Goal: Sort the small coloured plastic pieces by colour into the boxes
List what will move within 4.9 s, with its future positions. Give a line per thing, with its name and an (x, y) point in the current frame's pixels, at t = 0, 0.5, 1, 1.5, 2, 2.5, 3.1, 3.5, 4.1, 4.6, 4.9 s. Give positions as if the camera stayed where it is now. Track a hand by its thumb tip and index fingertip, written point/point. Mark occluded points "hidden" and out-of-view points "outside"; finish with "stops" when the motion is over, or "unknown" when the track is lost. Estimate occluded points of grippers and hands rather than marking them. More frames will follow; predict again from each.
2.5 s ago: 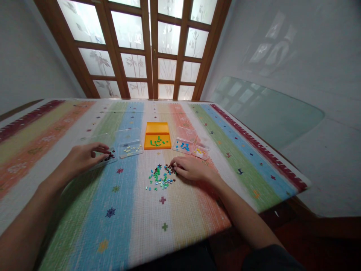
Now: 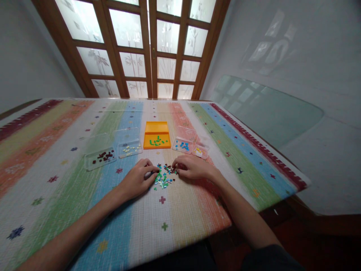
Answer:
dark brown plastic piece: hidden (156, 171) (130, 152) (104, 151) hidden hidden hidden hidden hidden hidden hidden
dark brown plastic piece: hidden hidden hidden hidden hidden (160, 172) (135, 152) (106, 152) hidden hidden hidden
left hand: (157, 174)/(161, 174) (155, 170)/(155, 174) (131, 154)/(129, 151) (107, 149)/(103, 150) (145, 165)/(147, 163) (159, 173)/(160, 175) (135, 154)/(134, 156) (109, 151)/(105, 149) (152, 168)/(156, 164) (154, 170)/(164, 168) (158, 169)/(164, 167)

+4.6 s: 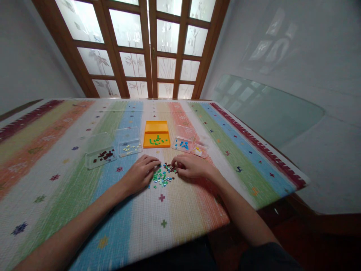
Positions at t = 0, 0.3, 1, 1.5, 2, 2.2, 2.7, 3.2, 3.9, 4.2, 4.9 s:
dark brown plastic piece: hidden (157, 166) (144, 154) (106, 148) hidden hidden hidden hidden hidden hidden hidden
dark brown plastic piece: hidden hidden hidden hidden hidden hidden hidden (162, 173) (109, 146) (109, 150) hidden
left hand: (154, 169)/(163, 166) (158, 167)/(164, 166) (142, 156)/(144, 156) (105, 149)/(105, 152) (106, 145)/(108, 145) (126, 151)/(128, 152) (150, 170)/(155, 171) (158, 176)/(163, 172) (107, 150)/(107, 148) (107, 152)/(107, 152) (154, 167)/(157, 167)
right hand: (179, 170)/(172, 169) (179, 170)/(172, 169) (179, 170)/(172, 169) (177, 169)/(173, 170) (177, 168)/(176, 171) (178, 170)/(175, 171) (177, 169)/(173, 171) (164, 177)/(162, 175) (168, 161)/(168, 164) (172, 160)/(171, 163) (173, 169)/(167, 170)

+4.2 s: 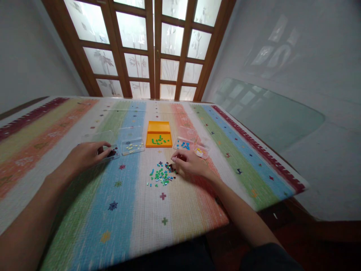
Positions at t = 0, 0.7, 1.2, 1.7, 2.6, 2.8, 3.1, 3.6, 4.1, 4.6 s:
white plastic piece: hidden hidden hidden hidden (159, 165) (159, 166) (146, 150) (132, 143) hidden hidden
white plastic piece: hidden hidden hidden hidden (171, 160) (171, 160) (171, 161) (171, 161) (171, 160) (165, 166)
left hand: (111, 150)/(110, 150) (156, 166)/(159, 167) (156, 166)/(159, 164) (158, 164)/(158, 165) (158, 167)/(157, 169) (159, 167)/(158, 169) (145, 152)/(145, 154) (132, 144)/(132, 145) (162, 168)/(165, 162) (164, 169)/(164, 169)
right hand: (173, 160)/(173, 163) (174, 169)/(168, 170) (173, 170)/(170, 172) (172, 165)/(171, 167) (173, 162)/(172, 163) (173, 163)/(172, 164) (172, 163)/(172, 164) (172, 163)/(172, 164) (170, 162)/(171, 164) (165, 167)/(167, 169)

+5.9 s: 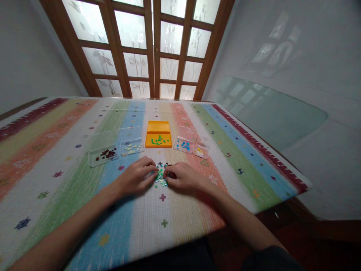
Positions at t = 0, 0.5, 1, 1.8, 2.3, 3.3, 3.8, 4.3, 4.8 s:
white plastic piece: hidden (162, 180) (143, 152) hidden hidden hidden hidden hidden hidden
white plastic piece: hidden hidden hidden (168, 176) (162, 171) (128, 144) hidden hidden hidden
left hand: (155, 173)/(159, 173) (160, 182)/(164, 184) (141, 154)/(143, 154) (147, 162)/(152, 160) (160, 174)/(161, 176) (127, 145)/(128, 146) (145, 162)/(149, 161) (149, 175)/(155, 177) (146, 167)/(152, 170)
right hand: (168, 179)/(164, 181) (172, 178)/(168, 179) (171, 178)/(168, 179) (169, 176)/(168, 176) (163, 172)/(163, 175) (174, 160)/(172, 165) (182, 171)/(177, 170) (179, 175)/(175, 177) (173, 167)/(170, 169)

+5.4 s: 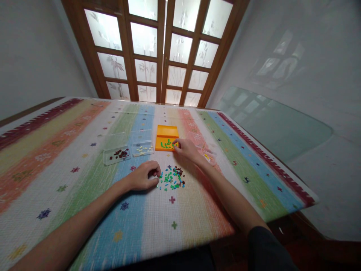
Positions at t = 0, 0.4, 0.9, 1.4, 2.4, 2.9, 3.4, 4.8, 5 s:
green plastic piece: hidden hidden (169, 168) (172, 164) (164, 163) (160, 162) (175, 148) hidden hidden
left hand: (156, 180)/(158, 178) (157, 179)/(158, 179) (158, 179)/(159, 178) (160, 178)/(159, 178) (160, 164)/(159, 166) (160, 162)/(161, 166) (159, 164)/(160, 162) (161, 167)/(161, 167) (161, 167)/(162, 168)
right hand: (176, 147)/(173, 145) (176, 167)/(173, 167) (174, 170)/(168, 170) (174, 163)/(172, 164) (165, 165)/(162, 161) (162, 165)/(159, 164) (177, 151)/(175, 149) (169, 170)/(166, 171) (171, 165)/(170, 166)

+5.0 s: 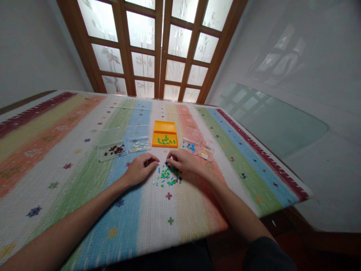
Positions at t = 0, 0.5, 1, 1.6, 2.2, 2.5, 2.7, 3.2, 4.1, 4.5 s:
green plastic piece: (166, 160) (175, 142) hidden hidden hidden hidden hidden hidden hidden hidden
green plastic piece: hidden hidden hidden (170, 167) (171, 154) (177, 140) (174, 142) hidden hidden hidden
blue plastic piece: hidden hidden hidden hidden hidden hidden hidden hidden (163, 167) (183, 148)
left hand: (158, 164)/(159, 164) (158, 164)/(159, 165) (158, 167)/(159, 168) (158, 168)/(159, 169) (158, 168)/(160, 169) (158, 168)/(160, 169) (158, 168)/(159, 169) (157, 171)/(160, 168) (159, 171)/(159, 170) (159, 172)/(160, 171)
right hand: (168, 161)/(167, 162) (177, 143)/(175, 143) (176, 163)/(173, 164) (172, 168)/(169, 168) (174, 156)/(172, 156) (177, 141)/(176, 142) (177, 142)/(176, 142) (171, 167)/(165, 167) (165, 168)/(163, 168) (185, 149)/(183, 150)

